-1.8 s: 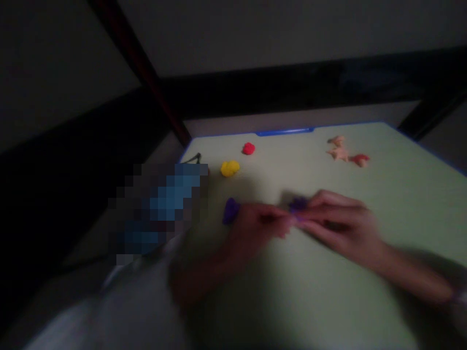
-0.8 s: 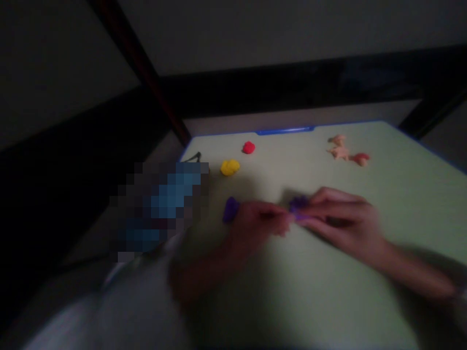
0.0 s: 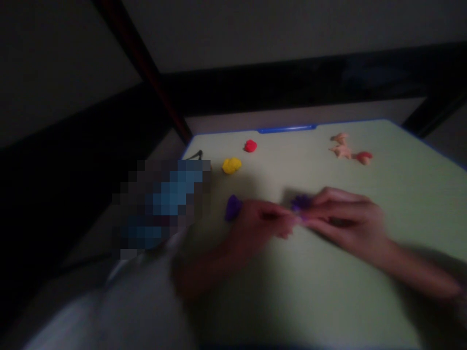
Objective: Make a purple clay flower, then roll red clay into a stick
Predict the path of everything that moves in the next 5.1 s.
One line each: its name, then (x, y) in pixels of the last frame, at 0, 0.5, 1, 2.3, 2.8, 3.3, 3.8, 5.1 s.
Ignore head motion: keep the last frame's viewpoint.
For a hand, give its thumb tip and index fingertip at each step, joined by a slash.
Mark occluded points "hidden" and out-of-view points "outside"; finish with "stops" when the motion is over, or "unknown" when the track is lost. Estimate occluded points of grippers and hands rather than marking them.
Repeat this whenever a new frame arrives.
small purple clay petal: (299, 220) (299, 219) (298, 218) (294, 210) (297, 210) (301, 216) (304, 225) (308, 222)
left hand: (299, 219)/(298, 227) (301, 219)/(300, 227) (300, 219)/(299, 225) (295, 215)/(293, 221) (289, 205)/(285, 224) (297, 216)/(298, 224) (303, 223)/(288, 237) (302, 220)/(289, 234)
right hand: (304, 221)/(297, 220) (299, 223)/(294, 217) (300, 222)/(293, 219) (303, 212)/(299, 217) (303, 208)/(305, 223) (304, 221)/(297, 215) (304, 228)/(295, 225) (303, 227)/(294, 222)

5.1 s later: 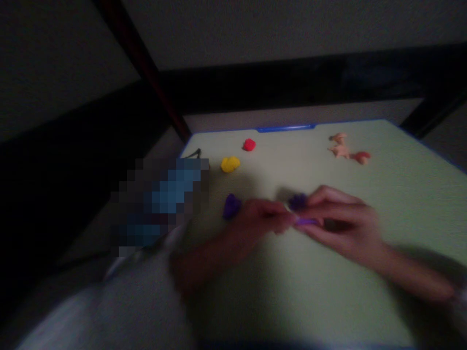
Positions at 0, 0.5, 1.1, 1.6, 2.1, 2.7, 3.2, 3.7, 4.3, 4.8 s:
small purple clay petal: (304, 222) (302, 218) (298, 224) (302, 222) (299, 222) (298, 220) (296, 219) (297, 211) stops
left hand: (298, 219)/(286, 233) (297, 219)/(286, 233) (299, 225)/(291, 233) (299, 221)/(295, 227) (297, 221)/(293, 228) (298, 222)/(297, 227) (298, 220)/(296, 227) (293, 210)/(286, 224) (297, 216)/(288, 230) (294, 214)/(288, 224)
right hand: (299, 226)/(291, 221) (300, 222)/(291, 218) (300, 228)/(290, 228) (300, 223)/(291, 221) (299, 223)/(290, 220) (299, 223)/(290, 219) (299, 225)/(289, 219) (302, 216)/(298, 212) (301, 221)/(292, 217) (304, 217)/(296, 214)

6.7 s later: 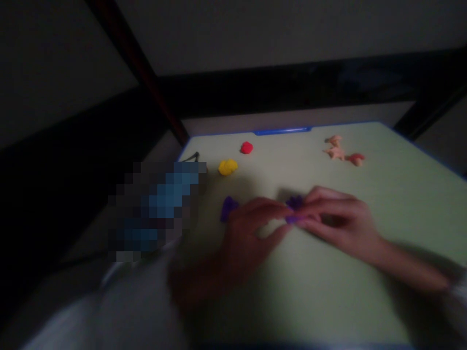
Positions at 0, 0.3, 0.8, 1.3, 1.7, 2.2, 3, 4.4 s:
left hand: (292, 226)/(295, 217) (292, 226)/(295, 219) (289, 225)/(295, 216) (288, 229)/(293, 224) (293, 221)/(302, 221) (294, 219)/(299, 216) (288, 221)/(292, 218) (267, 205)/(269, 205)
right hand: (297, 223)/(288, 220) (298, 223)/(288, 219) (311, 182)/(311, 193) (304, 189)/(311, 204) (325, 197)/(313, 201) (322, 217)/(303, 212) (313, 227)/(299, 215) (331, 200)/(309, 190)

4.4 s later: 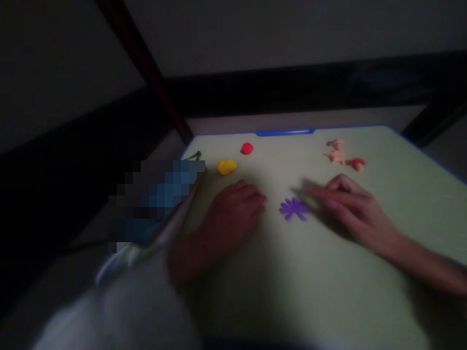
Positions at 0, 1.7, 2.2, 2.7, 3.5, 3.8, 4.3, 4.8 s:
small purple clay piece: hidden (288, 229) (295, 230) (296, 222) (284, 222) (286, 222) (289, 228) (285, 230)
left hand: (262, 207)/(265, 206) (268, 208)/(273, 228) (271, 208)/(272, 228) (274, 210)/(272, 231) (283, 224)/(284, 231) (284, 223)/(281, 237) (288, 225)/(276, 244) (280, 222)/(275, 242)
right hand: (325, 204)/(304, 193) (287, 235)/(279, 231) (285, 238)/(287, 237) (294, 228)/(288, 232) (286, 227)/(278, 218) (286, 230)/(279, 222) (288, 237)/(290, 238) (285, 236)/(287, 242)

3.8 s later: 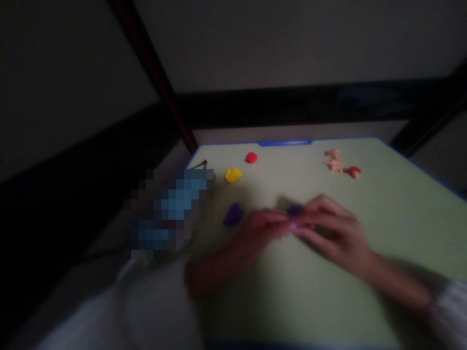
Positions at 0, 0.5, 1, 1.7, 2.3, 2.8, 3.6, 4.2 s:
small purple clay piece: (295, 226) (298, 231) (293, 233) (308, 247) (334, 330) (323, 310) (292, 225) (290, 224)
left hand: (292, 227)/(290, 240) (296, 228)/(286, 247) (289, 225)/(284, 245) (308, 246)/(302, 251) (325, 340)/(328, 324) (331, 331)/(324, 301) (292, 227)/(291, 237) (290, 219)/(297, 227)
right hand: (296, 232)/(289, 225) (299, 238)/(299, 241) (295, 238)/(296, 245) (302, 207)/(304, 206) (234, 228)/(235, 227) (238, 217)/(231, 220) (294, 233)/(276, 221) (304, 206)/(296, 200)

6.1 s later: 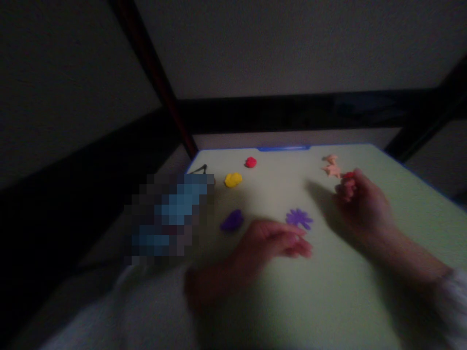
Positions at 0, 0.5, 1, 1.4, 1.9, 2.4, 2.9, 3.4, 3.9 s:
left hand: (299, 239)/(306, 240) (298, 229)/(306, 235) (297, 230)/(305, 244) (302, 241)/(297, 256) (309, 250)/(299, 220) (306, 245)/(292, 216) (302, 242)/(288, 214) (303, 247)/(288, 213) (298, 238)/(280, 206)
right hand: (352, 168)/(352, 187) outside/(331, 333) (304, 322)/(329, 326) (310, 314)/(334, 323) (299, 254)/(288, 239) (299, 247)/(288, 241) (304, 245)/(300, 250) (303, 249)/(307, 259) (296, 245)/(291, 240)

